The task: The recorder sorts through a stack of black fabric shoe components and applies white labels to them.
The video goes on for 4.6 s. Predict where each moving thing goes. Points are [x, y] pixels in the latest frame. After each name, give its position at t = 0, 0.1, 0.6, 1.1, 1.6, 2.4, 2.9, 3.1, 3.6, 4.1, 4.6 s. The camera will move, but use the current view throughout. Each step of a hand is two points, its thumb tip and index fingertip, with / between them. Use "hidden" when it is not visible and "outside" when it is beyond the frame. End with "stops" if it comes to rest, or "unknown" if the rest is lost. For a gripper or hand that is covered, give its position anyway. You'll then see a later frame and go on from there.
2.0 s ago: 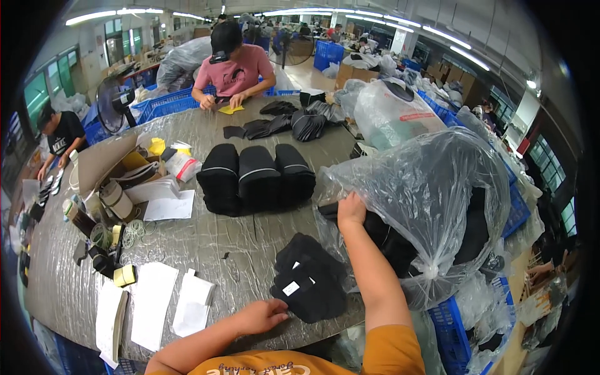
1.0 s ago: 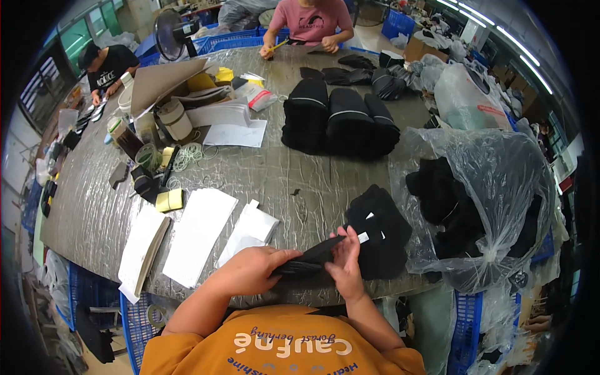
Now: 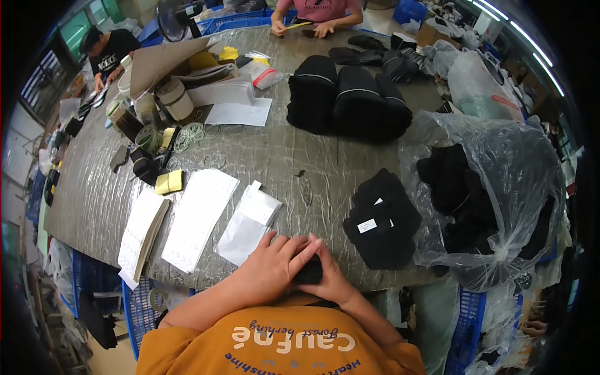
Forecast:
stack of plain black fabric pieces: [307, 270] [305, 270] [309, 267] [310, 247] [305, 246] [298, 242] [292, 239] stops
white label backing sheet: [248, 224] [248, 224] [248, 224] [258, 224] [255, 226] [247, 252] [261, 289] [267, 278] [262, 276] stops
small white label: hidden hidden hidden hidden hidden [263, 223] [326, 214] [327, 221] [310, 239] stops
left hand: [295, 282]/[312, 243] [288, 281]/[305, 236] [292, 284]/[302, 248] [260, 216]/[242, 192] [255, 216]/[245, 199] [249, 237]/[246, 241] [276, 281]/[270, 281] [282, 266]/[278, 265] [285, 272]/[284, 267] stops
right hand: [296, 281]/[313, 239] [296, 285]/[305, 241] [299, 280]/[311, 239] [321, 240]/[340, 208] [315, 243]/[326, 207] [267, 232]/[268, 225] [334, 220]/[335, 220] [337, 225]/[337, 224] [318, 240]/[317, 241] [316, 237]/[316, 239] [315, 237]/[318, 231]

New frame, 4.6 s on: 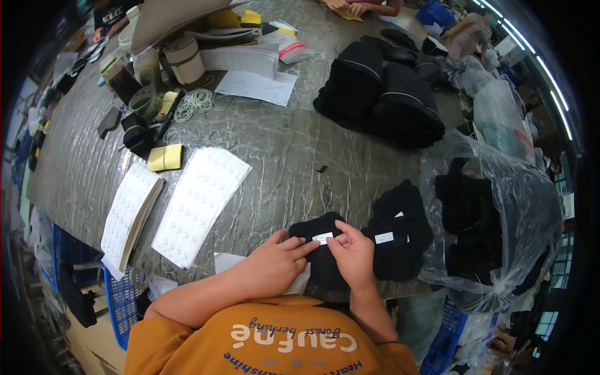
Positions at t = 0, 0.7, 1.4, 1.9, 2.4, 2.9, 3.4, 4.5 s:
white label backing sheet: [269, 276] [268, 277] [281, 278] [288, 263] [281, 263] [270, 271] [264, 280] [242, 263]
black fabric piece: [321, 250] [321, 249] [342, 253] [392, 249] stops
small white label: [322, 239] [322, 236] [341, 238] [380, 242] stops
small white label: hidden hidden hidden hidden hidden [336, 236] [322, 233] [314, 234]
left hand: [294, 273]/[294, 266] [297, 271]/[297, 264] [292, 262]/[298, 256] [295, 240]/[290, 240] [288, 243]/[277, 239] [274, 251]/[271, 244] [290, 276]/[288, 268] [293, 271]/[290, 264]
right hand: [327, 238]/[329, 230] [335, 230]/[345, 221] [358, 236]/[365, 239] [299, 272]/[308, 246] [302, 264]/[311, 244] [339, 246]/[344, 244] [329, 233]/[331, 234] [319, 231]/[332, 224]

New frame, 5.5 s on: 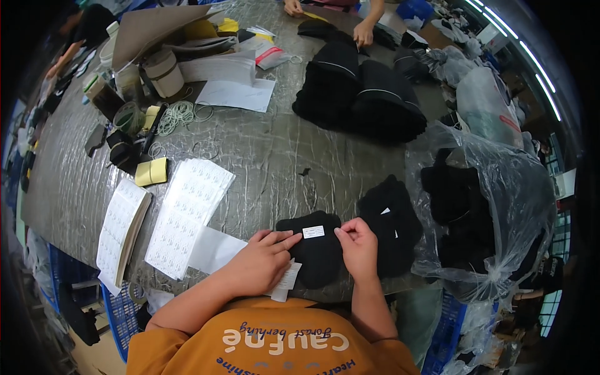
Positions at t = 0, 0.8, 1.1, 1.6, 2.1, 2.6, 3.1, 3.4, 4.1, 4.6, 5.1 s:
white label backing sheet: [234, 257] [235, 270] [261, 270] [224, 269] [221, 276] [225, 262] [226, 262] [226, 261] [229, 253] [236, 263] [266, 270]
black fabric piece: [313, 248] [354, 252] [379, 247] [379, 247] [379, 247] [379, 247] [379, 247] [379, 247] [379, 247] [379, 247] hidden
black fabric piece: hidden [304, 249] [304, 249] [304, 249] [304, 249] [304, 249] [304, 249] [304, 249] [307, 249] [321, 250] [377, 250]
small white label: [313, 232] [351, 238] [369, 239] [369, 239] [369, 239] [369, 239] [369, 239] [369, 239] [369, 239] hidden hidden
small white label: hidden hidden hidden [309, 241] [317, 234] [309, 239] [304, 239] [303, 238] [306, 236] [320, 237] [369, 243]
left hand: [285, 269]/[282, 263] [283, 270]/[278, 265] [280, 254]/[277, 251] [277, 278]/[273, 273] [273, 274]/[265, 271] [285, 278]/[281, 271] [285, 277]/[280, 268] [286, 276]/[282, 267] [289, 270]/[287, 261] [286, 257]/[286, 255] [292, 249]/[285, 251]
right hand: [335, 230]/[339, 232] [367, 233]/[373, 230] [335, 254]/[337, 249] [317, 239]/[318, 238] [323, 232]/[326, 233] [317, 236]/[318, 238] [314, 236]/[315, 237] [313, 235]/[315, 238] [322, 231]/[333, 223] [342, 235]/[348, 234] [306, 256]/[310, 253]

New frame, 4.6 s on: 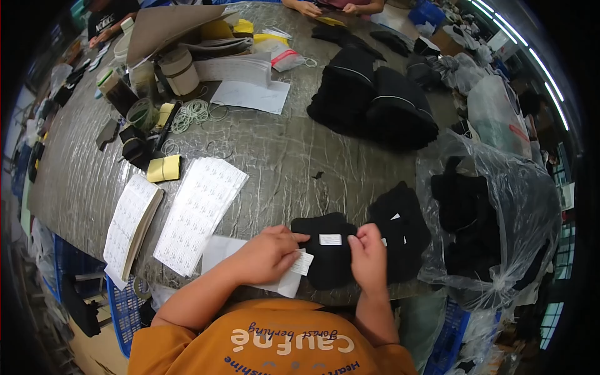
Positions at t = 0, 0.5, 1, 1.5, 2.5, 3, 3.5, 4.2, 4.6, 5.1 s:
white label backing sheet: [246, 262] [276, 271] [243, 268] [238, 271] [239, 270] [239, 265] [240, 261] [258, 257] [261, 272] [246, 275]
black fabric piece: [331, 253] [386, 254] [386, 254] [386, 254] [386, 254] [386, 254] [386, 254] [386, 254] hidden hidden
black fabric piece: hidden [319, 243] [319, 243] [319, 243] [319, 243] [319, 243] [319, 247] [323, 258] [374, 254] [384, 254]
small white label: [330, 240] [378, 248] [378, 248] [378, 248] [378, 248] [378, 248] [378, 248] [378, 248] hidden hidden
small white label: hidden [314, 250] [331, 233] [330, 244] [321, 244] [322, 242] [323, 241] [321, 248] [372, 246] [374, 245]
small white label: hidden hidden hidden hidden hidden hidden hidden hidden [310, 256] [330, 241]
left hand: [295, 259]/[296, 256] [302, 251]/[295, 253] [296, 272]/[295, 266] [294, 287]/[290, 280] [297, 280]/[293, 273] [300, 277]/[299, 270] [300, 274]/[302, 264] [298, 248]/[305, 240] [296, 259]/[295, 256] [292, 286]/[282, 280]
right hand: [352, 239]/[358, 238] [315, 258]/[320, 255] [341, 237]/[345, 235] [339, 243]/[343, 242] [328, 241]/[331, 241] [329, 239]/[335, 235] [336, 238]/[345, 224] [338, 245]/[341, 240] [370, 244]/[377, 233] [337, 236]/[338, 237]

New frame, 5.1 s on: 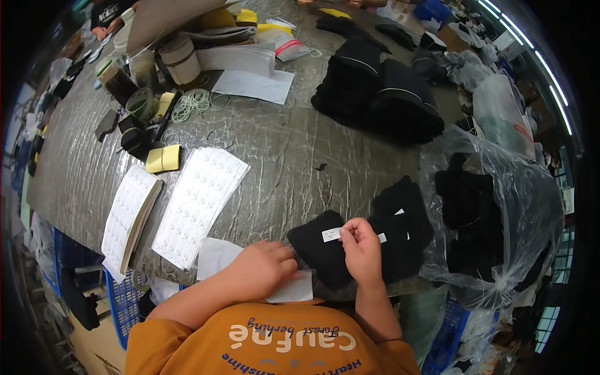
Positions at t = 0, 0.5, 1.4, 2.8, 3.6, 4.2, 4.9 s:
stack of plain black fabric pieces: [321, 248] [321, 248] [321, 248] [313, 251] [323, 184] stops
white label backing sheet: [246, 269] [239, 263] [244, 259] [248, 268] [365, 289] hidden hidden
black fabric piece: [321, 248] [321, 248] [321, 248] [310, 242] [375, 248] [375, 248] hidden
small white label: [332, 234] [317, 238] [318, 235] [309, 231] [375, 239] [375, 239] hidden
stack of labeled black fabric pieces: [395, 246] [395, 246] [395, 246] [395, 246] [395, 246] [393, 253] [357, 250]
left hand: [292, 280]/[282, 274] [293, 277]/[291, 269] [298, 273]/[297, 265] [294, 274]/[293, 265] [349, 291]/[351, 278] [341, 269]/[335, 261] [328, 256]/[355, 223]
right hand: [338, 230]/[340, 231] [326, 233]/[328, 234] [325, 231]/[332, 224] [322, 226]/[329, 222] [382, 287]/[387, 275] [398, 248]/[424, 233] [356, 272]/[393, 227]

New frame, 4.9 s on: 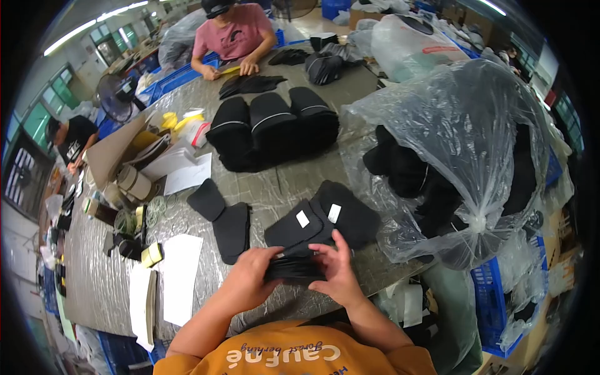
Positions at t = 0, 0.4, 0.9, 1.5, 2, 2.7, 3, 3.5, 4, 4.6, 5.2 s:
stack of labeled black fabric pieces: [294, 268] [293, 237] [305, 266] [291, 271] [302, 268] [277, 226] [272, 228] stops
stack of labeled black fabric pieces: [347, 214] [347, 214] [347, 214] [347, 214] [347, 214] [339, 215] [334, 241] [338, 270] [333, 270] [342, 272] [333, 283]
left hand: [279, 282]/[281, 247] [284, 243]/[282, 219] [283, 283]/[299, 249] [250, 262]/[265, 246] [309, 307]/[302, 252] [270, 217]/[257, 190] [324, 255]/[305, 239] [310, 289]/[325, 245] [315, 286]/[322, 247] [322, 285]/[333, 253] [320, 285]/[321, 264]
right hand: [308, 287]/[335, 232] [312, 263]/[338, 235] [297, 285]/[330, 235] [298, 288]/[318, 243] [297, 286]/[314, 244] [338, 219]/[352, 181] [335, 240]/[357, 208] [330, 292]/[370, 236] [325, 290]/[350, 241] [332, 283]/[338, 256] [357, 262]/[334, 268]

